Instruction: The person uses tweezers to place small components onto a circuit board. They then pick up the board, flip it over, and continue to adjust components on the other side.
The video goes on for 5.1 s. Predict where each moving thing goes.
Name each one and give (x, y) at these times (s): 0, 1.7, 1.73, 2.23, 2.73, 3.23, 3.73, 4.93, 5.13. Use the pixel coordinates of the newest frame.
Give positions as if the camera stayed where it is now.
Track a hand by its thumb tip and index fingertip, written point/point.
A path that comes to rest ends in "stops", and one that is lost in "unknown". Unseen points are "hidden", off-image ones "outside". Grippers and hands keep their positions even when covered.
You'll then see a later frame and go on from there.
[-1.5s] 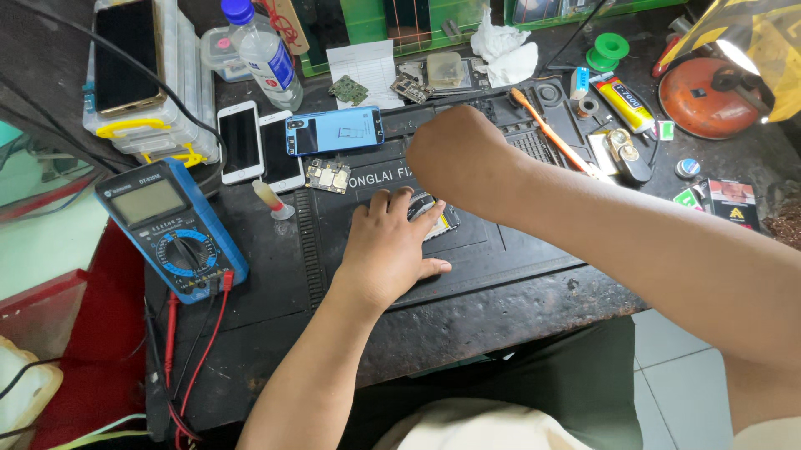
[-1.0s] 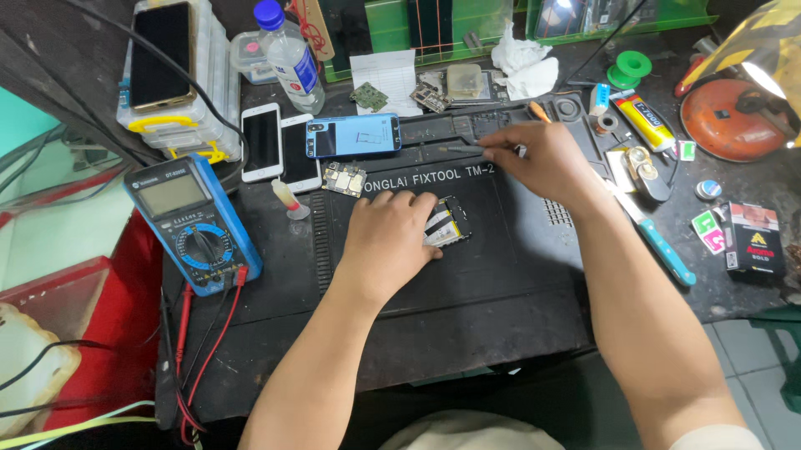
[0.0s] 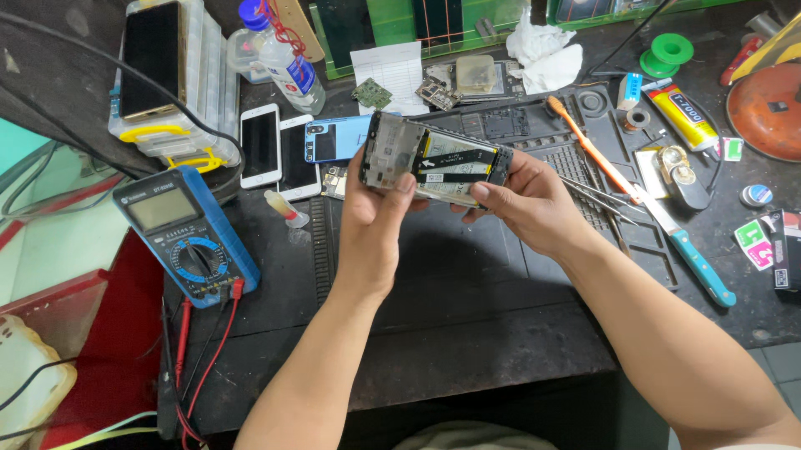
opened phone chassis with battery: (436, 162) (270, 174) (271, 172) (317, 180) (341, 187) (407, 195) (425, 210) stops
phone motherboard with metal shields: (335, 183) (377, 187) (378, 187) (435, 208) (451, 190) (455, 132) (444, 153) (417, 167) (419, 169)
left hand: (410, 181)/(385, 138) (219, 173)/(259, 120) (219, 172)/(258, 120) (271, 167)/(304, 128) (283, 172)/(350, 137) (370, 172)/(421, 156) (376, 176)/(445, 167) (376, 175)/(435, 160) (387, 175)/(437, 162)
right hand: (474, 187)/(466, 171) (379, 191)/(377, 182) (392, 183)/(389, 175) (470, 225)/(481, 231) (479, 215)/(509, 216) (483, 136)/(497, 118) (476, 138)/(484, 129) (453, 152)/(456, 143) (454, 152)/(456, 143)

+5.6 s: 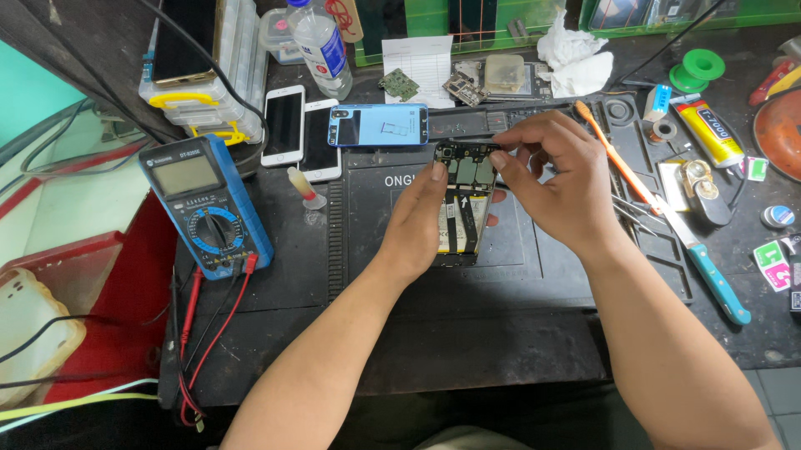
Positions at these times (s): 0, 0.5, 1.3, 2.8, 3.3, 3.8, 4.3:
phone motherboard with metal shields: (467, 166) (461, 167) (454, 162) (468, 171) (448, 153) (446, 155) (452, 160)
left hand: (437, 169)/(480, 167) (439, 171)/(462, 158) (449, 170)/(451, 148) (444, 168)/(441, 134) (433, 169)/(433, 154) (436, 169)/(433, 155) (433, 168)/(438, 160)
right hand: (495, 151)/(499, 136) (491, 167)/(490, 152) (502, 160)/(482, 149) (497, 158)/(501, 144) (505, 173)/(489, 162) (492, 176)/(484, 173) (495, 176)/(490, 171)

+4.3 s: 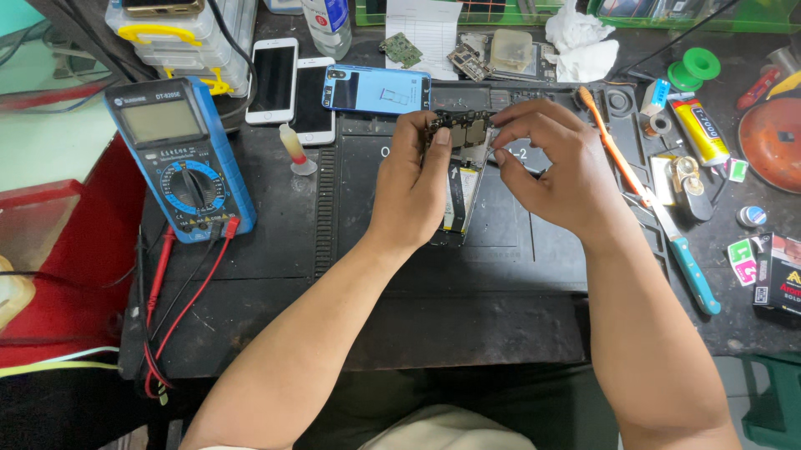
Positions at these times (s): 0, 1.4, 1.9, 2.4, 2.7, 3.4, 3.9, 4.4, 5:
opened phone chassis with battery: (462, 179) (458, 181) (456, 181) (459, 182) (460, 187) (466, 192) stops
phone motherboard with metal shields: (458, 130) (458, 137) (456, 141) (460, 142) (466, 146) (477, 153) stops
left hand: (439, 135)/(442, 129) (433, 130)/(435, 127) (422, 132)/(428, 114) (429, 133)/(436, 116) (427, 136)/(444, 125) (433, 151)/(452, 114) (444, 155)/(457, 119) (448, 152)/(455, 116) (442, 161)/(452, 112)
right hand: (500, 151)/(496, 144) (493, 153)/(490, 143) (499, 147)/(489, 144) (498, 140)/(487, 118) (474, 151)/(488, 123) (474, 154)/(480, 126) (483, 154)/(490, 136) (483, 146)/(495, 123) (492, 142)/(493, 121)

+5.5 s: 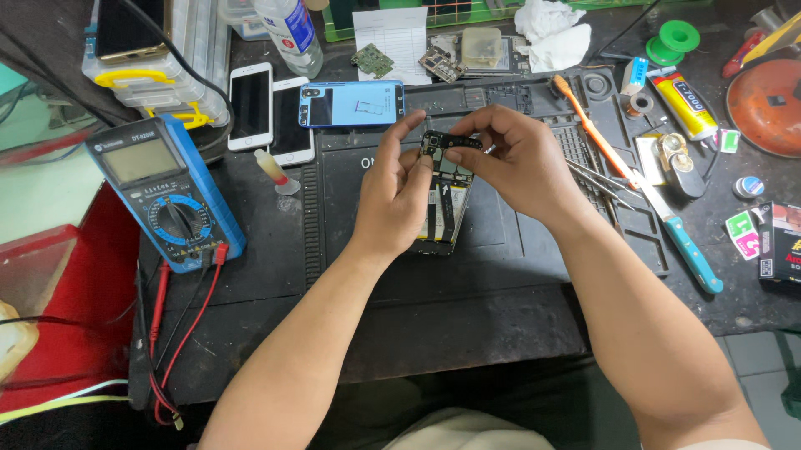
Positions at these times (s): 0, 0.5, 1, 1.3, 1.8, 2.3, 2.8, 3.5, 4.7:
opened phone chassis with battery: (444, 195) (425, 181) (418, 181) (417, 181) (422, 213) (421, 215) (425, 219) (424, 213) (417, 217)
phone motherboard with metal shields: (449, 157) (427, 142) (416, 141) (416, 141) (438, 180) (449, 206) (454, 213) (454, 208) (448, 208)
left hand: (416, 162)/(420, 117) (402, 149)/(404, 112) (405, 142)/(391, 102) (403, 142)/(389, 103) (439, 182)/(439, 146) (454, 245)/(452, 162) (446, 242)/(447, 197) (437, 240)/(447, 213) (426, 244)/(427, 198)
right hand: (454, 157)/(460, 131) (483, 120)/(472, 104) (455, 146)/(448, 130) (460, 142)/(449, 130) (458, 182)/(449, 163) (505, 132)/(505, 120) (495, 167)/(494, 164) (492, 210)/(477, 207) (472, 222)/(456, 216)

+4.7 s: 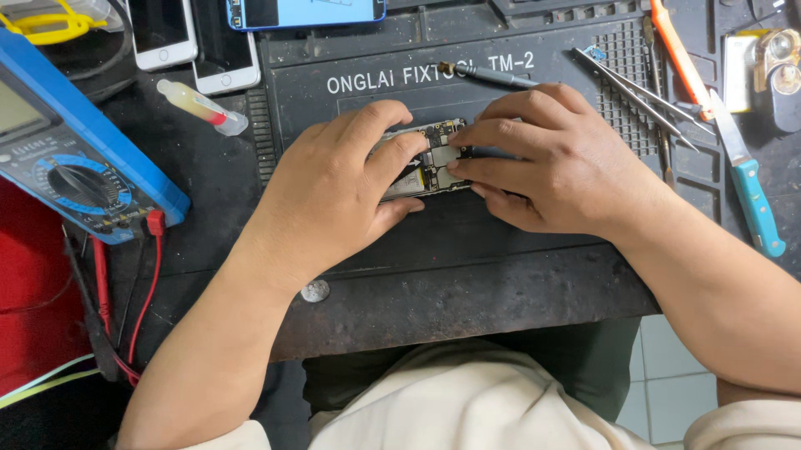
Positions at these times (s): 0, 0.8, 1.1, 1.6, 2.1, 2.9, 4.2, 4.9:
left hand: (414, 201)/(414, 145) (430, 202)/(430, 150) (438, 204)/(438, 152) (434, 199)/(435, 156) (435, 197)/(437, 156) (433, 195)/(446, 172) (437, 206)/(447, 170) (436, 213)/(439, 174)
right hand: (474, 179)/(453, 169) (468, 196)/(469, 171) (474, 195)/(466, 173) (478, 187)/(477, 140) (478, 185)/(477, 140) (482, 188)/(489, 163) (475, 204)/(486, 166) (463, 204)/(481, 152)

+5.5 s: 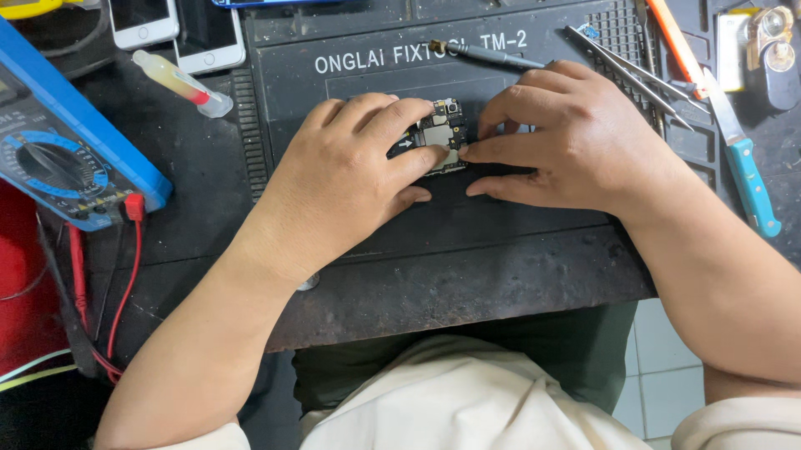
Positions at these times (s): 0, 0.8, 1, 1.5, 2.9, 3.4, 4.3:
opened phone chassis with battery: (400, 146) (408, 148) (406, 146) (396, 133) (432, 187) (430, 195) (432, 182)
phone motherboard with metal shields: (439, 138) (444, 140) (442, 132) (427, 102) (417, 130) (417, 143) (430, 163)
left hand: (417, 193)/(428, 156) (437, 174)/(443, 92) (425, 180)/(439, 68) (440, 157)/(414, 34) (439, 135)/(435, 71) (431, 146)/(437, 87) (452, 166)/(464, 105)
right hand: (467, 187)/(466, 156) (466, 184)/(472, 159) (469, 177)/(476, 157) (488, 128)/(480, 95) (479, 131)/(438, 107) (471, 144)/(440, 120) (475, 152)/(459, 148)

